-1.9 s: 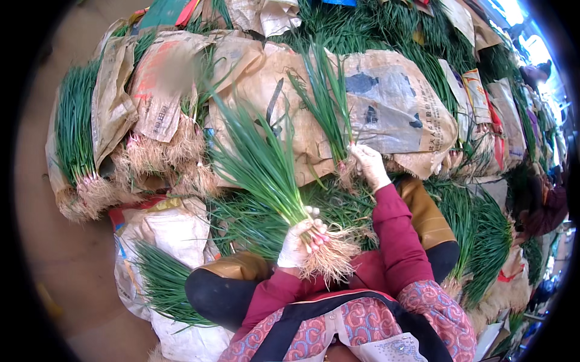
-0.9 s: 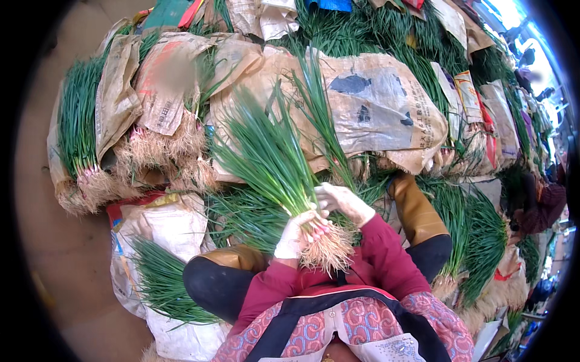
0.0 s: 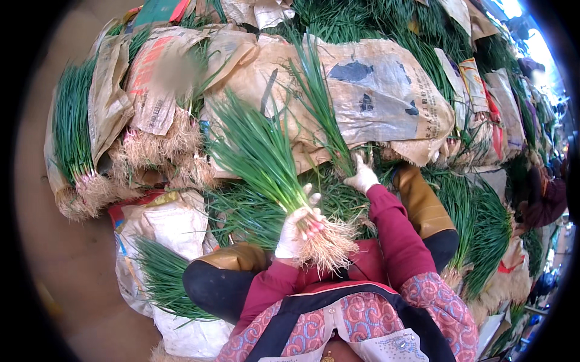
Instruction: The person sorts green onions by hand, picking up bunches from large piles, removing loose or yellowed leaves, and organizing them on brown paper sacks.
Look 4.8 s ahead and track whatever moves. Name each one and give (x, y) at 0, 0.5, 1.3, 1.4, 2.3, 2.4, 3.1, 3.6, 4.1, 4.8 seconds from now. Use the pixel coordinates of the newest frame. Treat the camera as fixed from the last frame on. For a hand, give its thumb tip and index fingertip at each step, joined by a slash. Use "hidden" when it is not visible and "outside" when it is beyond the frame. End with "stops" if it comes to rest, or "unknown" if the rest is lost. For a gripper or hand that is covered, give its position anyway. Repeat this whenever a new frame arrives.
large bunch of green onions: (276, 181) (278, 179) (271, 181) (276, 180) (275, 175) (274, 174) (283, 180) (281, 180) (280, 180) (288, 180)
few loose green onions: (324, 113) (324, 113) (324, 113) (324, 113) (324, 106) (323, 105) (325, 110) (325, 110) (315, 150) hidden
left hand: (305, 208)/(308, 188) (303, 210)/(310, 192) (301, 212)/(307, 199) (307, 211)/(312, 198) (306, 205)/(312, 190) (307, 207)/(314, 194) (311, 208)/(322, 203) (306, 210)/(315, 195) (307, 208)/(318, 200) (316, 209)/(325, 204)
right hand: (347, 178)/(358, 154) (360, 163)/(349, 163) (345, 162)/(345, 167) (351, 161)/(351, 166) (342, 148)/(347, 144) (337, 155)/(341, 153) (315, 187)/(313, 195) (334, 168)/(337, 165) (335, 203)/(335, 205) (322, 188)/(321, 193)

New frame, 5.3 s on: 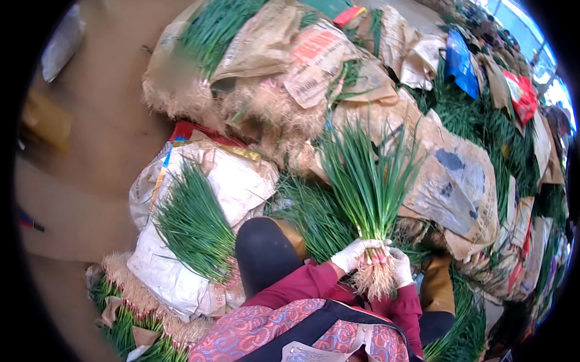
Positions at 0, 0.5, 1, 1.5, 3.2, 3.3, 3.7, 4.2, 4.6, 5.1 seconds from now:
large bunch of green onions: (372, 208) (369, 211) (363, 224) (351, 206) (196, 231) (195, 229) (194, 228) stops
brown sack with black and blue print: (421, 172) (421, 172) (421, 172) (421, 172) (421, 172) (419, 169) (433, 192) (455, 339) (417, 283) (417, 283)
left hand: (378, 243)/(387, 243) (381, 241)/(395, 239) (384, 243)/(395, 242) (387, 224)/(391, 228) (215, 270)/(221, 270) (213, 272)/(218, 272) (218, 244)/(207, 240) (246, 192)/(238, 179) (253, 179)/(251, 164) (268, 176)/(272, 157)
right hand: (386, 250)/(386, 248) (392, 244)/(380, 239) (397, 254)/(387, 245) (370, 291)/(366, 304) (384, 200)/(408, 182) (384, 198)/(407, 179) (455, 219)/(454, 211) outside outside (423, 333)/(425, 331)

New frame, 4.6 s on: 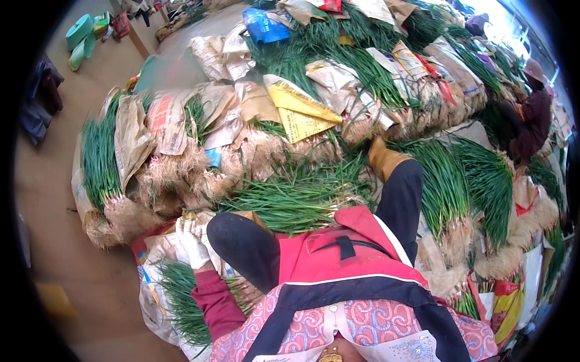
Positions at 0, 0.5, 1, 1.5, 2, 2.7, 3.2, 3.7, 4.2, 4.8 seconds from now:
yellow printed sack: (301, 112) (301, 112) (301, 112) (301, 112) (301, 112) (301, 112) (301, 112) (296, 110) (268, 110) (290, 106)
crumpled off-white sack: (337, 86) (337, 86) (337, 86) (337, 86) (340, 86) (342, 88) (335, 74) (323, 69) stops
left hand: (188, 222)/(181, 216) (183, 205)/(180, 195) (293, 146)/(291, 141) (298, 154)/(298, 152) (297, 154)/(297, 152) (302, 154)/(302, 152) (308, 150)/(309, 146) (299, 150)/(300, 143) (288, 154)/(282, 148) (304, 151)/(291, 145)
right hand: (428, 285)/(432, 283) (425, 199)/(426, 197) (376, 134)/(379, 129) (384, 107)/(389, 105) (371, 100)/(372, 102) (370, 115)/(372, 119) (372, 109)/(376, 106) (319, 117)/(324, 106) (265, 109)/(264, 113) (339, 107)/(344, 108)

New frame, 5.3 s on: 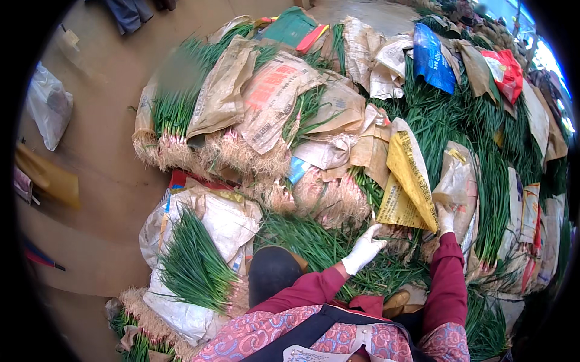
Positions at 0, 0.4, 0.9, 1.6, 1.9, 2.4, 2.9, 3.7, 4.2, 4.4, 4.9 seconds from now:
yellow printed sack: (406, 183) (406, 183) (406, 176) (395, 167) (395, 167) (395, 167) (395, 167) (395, 167) hidden hidden hidden
crumpled off-white sack: (456, 186) (465, 185) (467, 185) (470, 188) (470, 188) (470, 188) (470, 188) (470, 188) hidden hidden hidden
beige sack with red lettering: (274, 98) (274, 98) (274, 98) (274, 98) (282, 90) (254, 64) (293, 112) stops
big bundle of green onions in brown paper: (305, 116) (305, 116) (305, 116) (305, 116) (305, 116) (305, 116) (304, 118) (387, 139) (438, 165) (434, 167) (427, 166)
left hand: (386, 242)/(382, 225) (383, 243)/(375, 217) (411, 217)/(399, 189) (284, 149)/(279, 123) (268, 139)/(269, 123) (212, 80)/(213, 75) (245, 140)/(230, 128) (353, 180)/(343, 155) (411, 226)/(402, 192) (403, 222)/(394, 193) (317, 167)/(317, 165)
right hand: (436, 204)/(439, 203) (451, 190)/(446, 190) (473, 197)/(469, 193) (383, 170)/(374, 176) (334, 139)/(332, 145) (329, 123)/(324, 129) (326, 123)/(324, 133) (448, 152)/(442, 161) (498, 222)/(492, 225) (487, 224)/(484, 229) (459, 196)/(457, 199)

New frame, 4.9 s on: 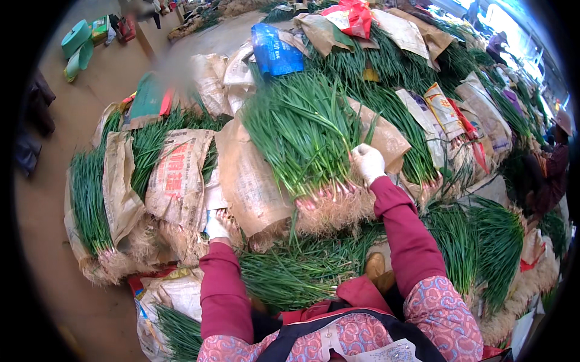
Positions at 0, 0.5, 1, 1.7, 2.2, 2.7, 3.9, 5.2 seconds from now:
small bunch of green onions: (343, 138) (327, 170) (292, 254) (291, 262) (289, 265) (278, 262) (290, 256) (288, 252)
left hand: (224, 210)/(225, 207) (313, 260)/(315, 251) (300, 265)/(307, 263) (306, 272)/(312, 271) (306, 273)/(309, 274) (286, 267)/(293, 267) (311, 259)/(314, 260) (309, 259)/(310, 254)
right hand: (354, 152)/(356, 155) (336, 186)/(338, 182) (293, 251)/(291, 256) (299, 241)/(295, 222) (299, 235)/(304, 227) (306, 233)/(304, 235) (306, 249)/(305, 254) (314, 251)/(316, 245)

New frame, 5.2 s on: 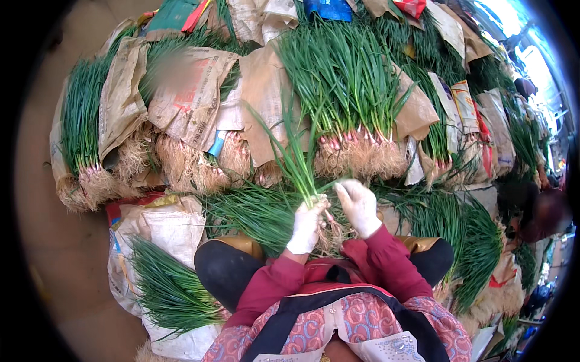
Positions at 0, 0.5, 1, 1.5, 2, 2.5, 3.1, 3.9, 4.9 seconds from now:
small bunch of green onions: (306, 188) (308, 190) (306, 190) (296, 188) (304, 185) (311, 190) (309, 190) (292, 183) (297, 187)
left hand: (324, 201)/(324, 197) (322, 206)/(325, 209) (318, 205)/(320, 207) (310, 195)/(315, 193) (326, 198)/(329, 191) (326, 203)/(330, 209) (326, 210)/(327, 216) (303, 198)/(308, 190) (318, 195)/(321, 191)
right hand: (335, 191)/(338, 186) (322, 181)/(328, 194) (320, 189)/(323, 193) (340, 167)/(349, 172) (349, 182)/(349, 185) (326, 192)/(323, 197) (320, 195)/(326, 185) (360, 171)/(357, 174) (329, 196)/(330, 195)

